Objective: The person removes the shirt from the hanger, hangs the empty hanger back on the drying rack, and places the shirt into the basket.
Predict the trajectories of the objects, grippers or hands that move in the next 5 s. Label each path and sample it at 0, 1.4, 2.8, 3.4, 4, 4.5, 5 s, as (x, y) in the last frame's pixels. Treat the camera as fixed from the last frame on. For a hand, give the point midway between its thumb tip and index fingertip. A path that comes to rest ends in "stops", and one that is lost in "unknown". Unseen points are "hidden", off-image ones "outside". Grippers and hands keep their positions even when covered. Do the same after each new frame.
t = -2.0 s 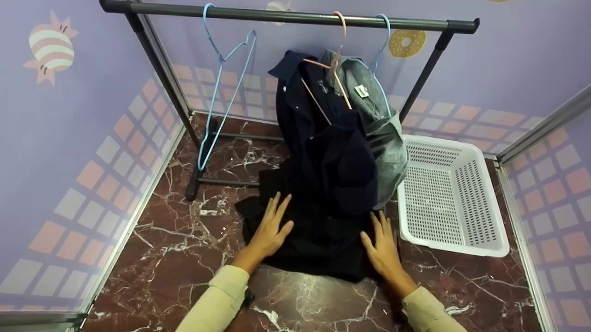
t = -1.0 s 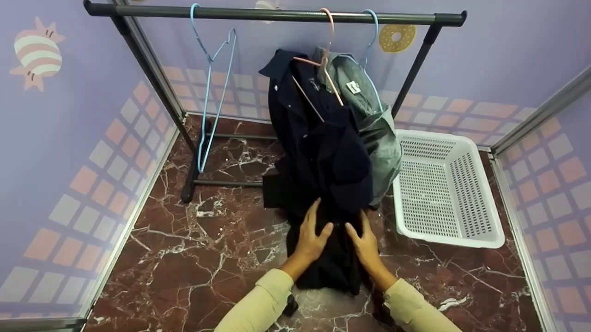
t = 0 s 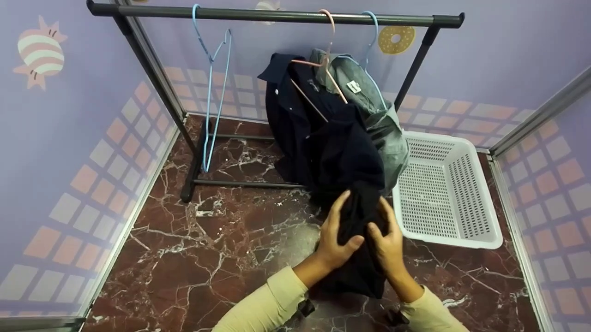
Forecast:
black shirt: (358, 240) (476, 175) (433, 195) (433, 197) (444, 191) stops
left hand: (351, 209) (468, 146) (410, 198) (347, 198) (309, 179) (296, 171) (291, 168)
right hand: (370, 204) (489, 137) (432, 174) (426, 170) (399, 182) (396, 178) (396, 187)

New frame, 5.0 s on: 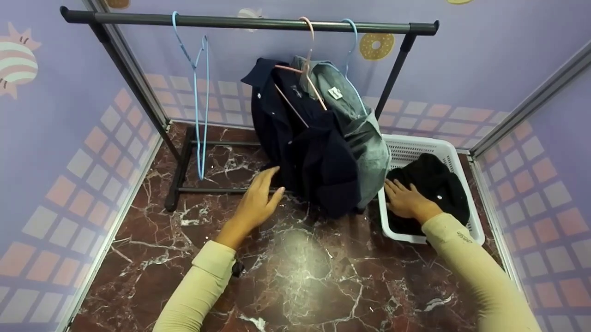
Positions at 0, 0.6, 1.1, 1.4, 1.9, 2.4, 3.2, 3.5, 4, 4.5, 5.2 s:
navy blue shirt: (307, 144) (307, 144) (307, 144) (307, 144) (307, 144) (307, 144) (304, 145) (304, 144) (302, 140) (301, 146) (304, 163)
pink hanger: (304, 84) (304, 84) (304, 84) (304, 84) (304, 84) (304, 84) (304, 84) (304, 83) (307, 80) (306, 93) (317, 124)
left hand: (278, 173) (272, 171) (266, 166) (264, 162) (260, 146) (260, 132) (255, 127) (255, 124) (251, 112) (245, 107) (237, 103)
right hand: (381, 190) (388, 178) (404, 176) (409, 167) (388, 144) (335, 114) (323, 113) (325, 111) (329, 112) (330, 123) (349, 152)

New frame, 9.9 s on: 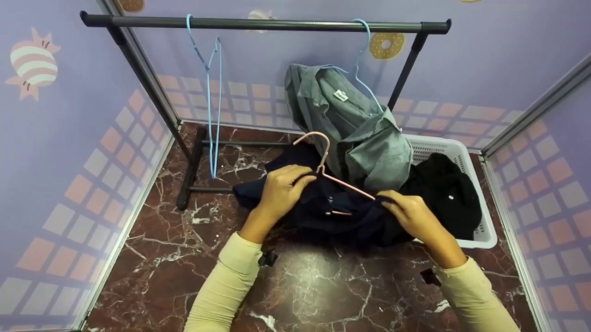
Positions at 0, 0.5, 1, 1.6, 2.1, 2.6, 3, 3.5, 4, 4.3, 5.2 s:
navy blue shirt: (323, 207) (322, 205) (319, 207) (320, 210) (323, 212) (323, 213) (320, 211) (316, 208) (310, 207) stops
pink hanger: (320, 182) (307, 176) (308, 172) (318, 176) (327, 177) (330, 179) (342, 176) (364, 174) (391, 174) (398, 169) (381, 176)
left hand: (311, 171) (297, 164) (297, 159) (308, 164) (317, 165) (319, 167) (312, 164) (297, 161) (280, 153) (284, 157) (328, 193)
right hand: (375, 196) (382, 195) (372, 206) (382, 199) (366, 198) (361, 200) (372, 197) (394, 196) (415, 197) (418, 196) (402, 199)

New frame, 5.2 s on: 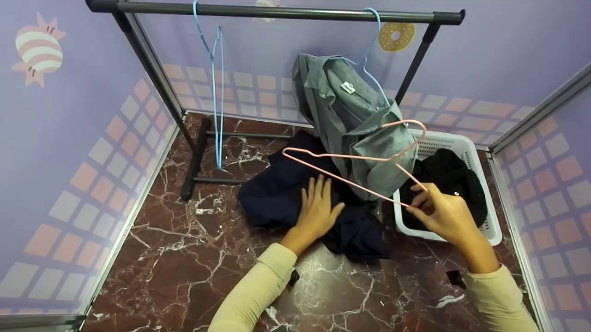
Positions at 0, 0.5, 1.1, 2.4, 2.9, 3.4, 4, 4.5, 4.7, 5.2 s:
pink hanger: (386, 171) (378, 172) (387, 164) (386, 166) (385, 166) (383, 162) (368, 134) (328, 88) (320, 75) (298, 67)
left hand: (332, 187) (339, 202) (329, 194) (260, 33) (254, 15) (249, 9) stops
right hand: (407, 194) (402, 197) (408, 195) (408, 197) (409, 198) (409, 193) (409, 169) (382, 126) (370, 113) (354, 93)

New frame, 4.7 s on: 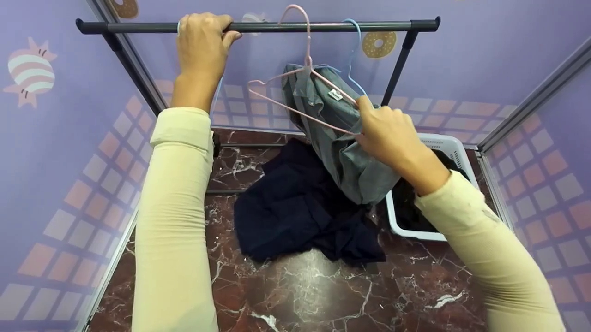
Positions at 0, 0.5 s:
pink hanger: (306, 84) (285, 77)
right hand: (357, 119) (340, 100)

